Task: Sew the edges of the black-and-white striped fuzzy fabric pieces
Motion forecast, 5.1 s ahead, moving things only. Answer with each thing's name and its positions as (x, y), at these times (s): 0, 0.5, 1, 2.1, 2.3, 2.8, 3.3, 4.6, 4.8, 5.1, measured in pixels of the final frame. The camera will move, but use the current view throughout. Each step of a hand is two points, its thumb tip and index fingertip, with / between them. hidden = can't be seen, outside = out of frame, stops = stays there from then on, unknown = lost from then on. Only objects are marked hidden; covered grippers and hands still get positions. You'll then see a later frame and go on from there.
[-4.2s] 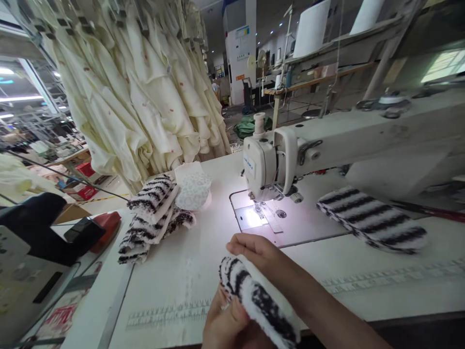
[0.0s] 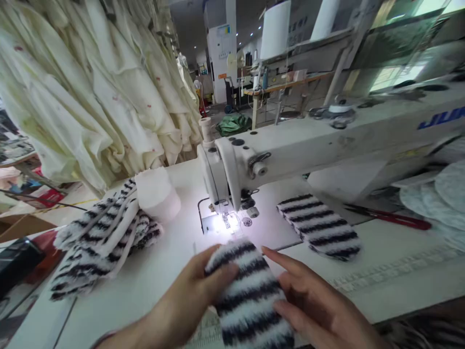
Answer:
black-and-white striped fuzzy piece: (248, 294) (218, 267) (217, 267) (220, 269) (223, 265) (225, 253) (222, 251) (214, 229) (210, 222) (210, 221)
left hand: (240, 262)/(241, 262) (206, 237)/(205, 239) (211, 234)/(206, 240) (210, 233)/(205, 239) (206, 230)/(204, 222) (212, 251)/(227, 229) (211, 250)/(218, 248) (210, 246)/(223, 240) (209, 240)/(224, 234) (213, 238)/(227, 230)
right hand: (280, 290)/(263, 252) (230, 259)/(222, 249) (235, 263)/(224, 248) (243, 262)/(228, 240) (246, 256)/(230, 241) (252, 255)/(227, 236) (251, 247)/(225, 242) (246, 266)/(223, 247) (248, 252)/(225, 239) (248, 236)/(233, 237)

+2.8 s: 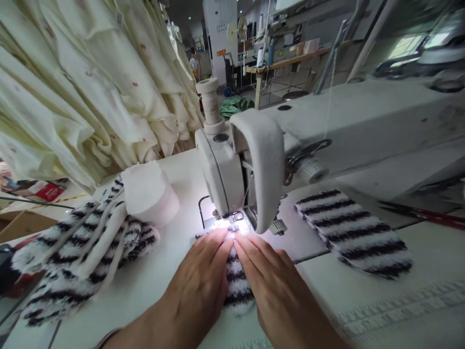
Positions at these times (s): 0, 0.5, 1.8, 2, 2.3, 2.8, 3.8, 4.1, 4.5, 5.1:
black-and-white striped fuzzy piece: (234, 271) (231, 268) (220, 239) (214, 230) (214, 227) (209, 239) (226, 246) (222, 240) (224, 241) (214, 220)
left hand: (218, 267)/(236, 241) (217, 270)/(225, 267) (215, 263)/(231, 255) (214, 254)/(232, 246) (218, 250)/(235, 239) (211, 244)/(228, 243) (228, 262)/(239, 253) (234, 257)/(242, 256) (238, 268)/(244, 269) (232, 247)/(239, 243)
right hand: (270, 276)/(235, 246) (268, 264)/(234, 257) (264, 291)/(232, 262) (265, 272)/(233, 252) (262, 247)/(243, 248) (261, 284)/(231, 250) (282, 257)/(240, 246) (308, 283)/(262, 262) (326, 300)/(273, 271) (275, 261)/(241, 240)

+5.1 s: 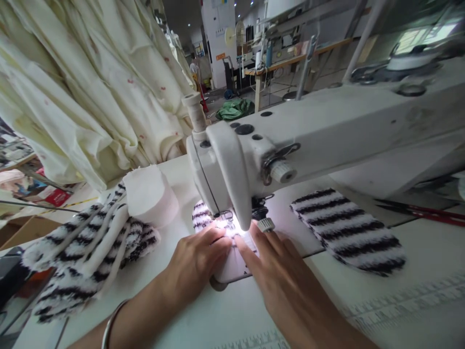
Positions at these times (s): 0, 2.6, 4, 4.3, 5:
black-and-white striped fuzzy piece: (211, 221) outside (62, 226) stops
thin white lining piece: (146, 189) (146, 189) (148, 198) (187, 241) (218, 277)
left hand: (227, 246)/(234, 243) outside (139, 197)/(139, 197) (178, 244)/(179, 249) (355, 278)/(368, 280)
right hand: (268, 259)/(237, 239) (169, 295)/(190, 311) unknown

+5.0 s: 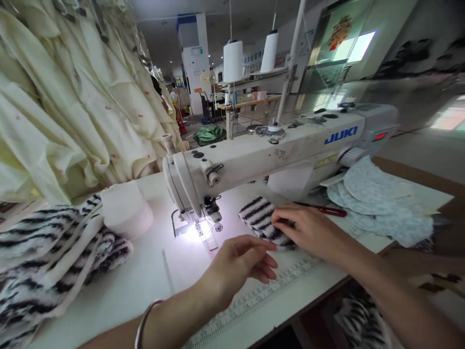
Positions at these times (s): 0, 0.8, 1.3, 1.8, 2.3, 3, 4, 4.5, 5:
black-and-white striped fuzzy piece: (267, 222) (209, 306) (189, 281) (189, 281) (189, 274) (195, 262) (194, 262) (194, 259) (188, 237)
left hand: (268, 245)/(277, 247) (207, 279)/(201, 277) (178, 260)/(178, 253) (174, 251)/(171, 259) (171, 249)/(168, 253) (179, 261)/(195, 237) (181, 272)/(183, 280) (193, 284)/(205, 279) (186, 257)/(196, 254)
right hand: (277, 220)/(276, 231) (235, 290)/(224, 266) (210, 271)/(199, 268) (213, 267)/(189, 258) (211, 262)/(191, 251) (217, 260)/(199, 243) (220, 249)/(208, 261) (224, 311)/(207, 285) (219, 269)/(199, 255)

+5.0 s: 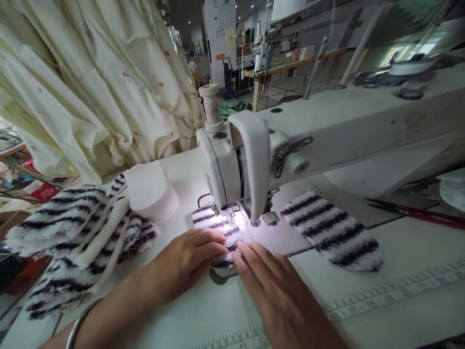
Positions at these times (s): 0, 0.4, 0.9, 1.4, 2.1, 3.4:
black-and-white striped fuzzy piece: (219, 233) (215, 222) (208, 228) (214, 236) (221, 240) (214, 217)
left hand: (219, 257)/(231, 254) (218, 243)/(231, 239) (222, 240)/(231, 230) (218, 242)/(229, 238) (227, 248)/(235, 239) (226, 246)/(239, 237)
right hand: (264, 279)/(233, 254) (258, 253)/(231, 239) (256, 265)/(229, 236) (260, 264)/(234, 243) (270, 244)/(241, 238) (265, 254)/(237, 238)

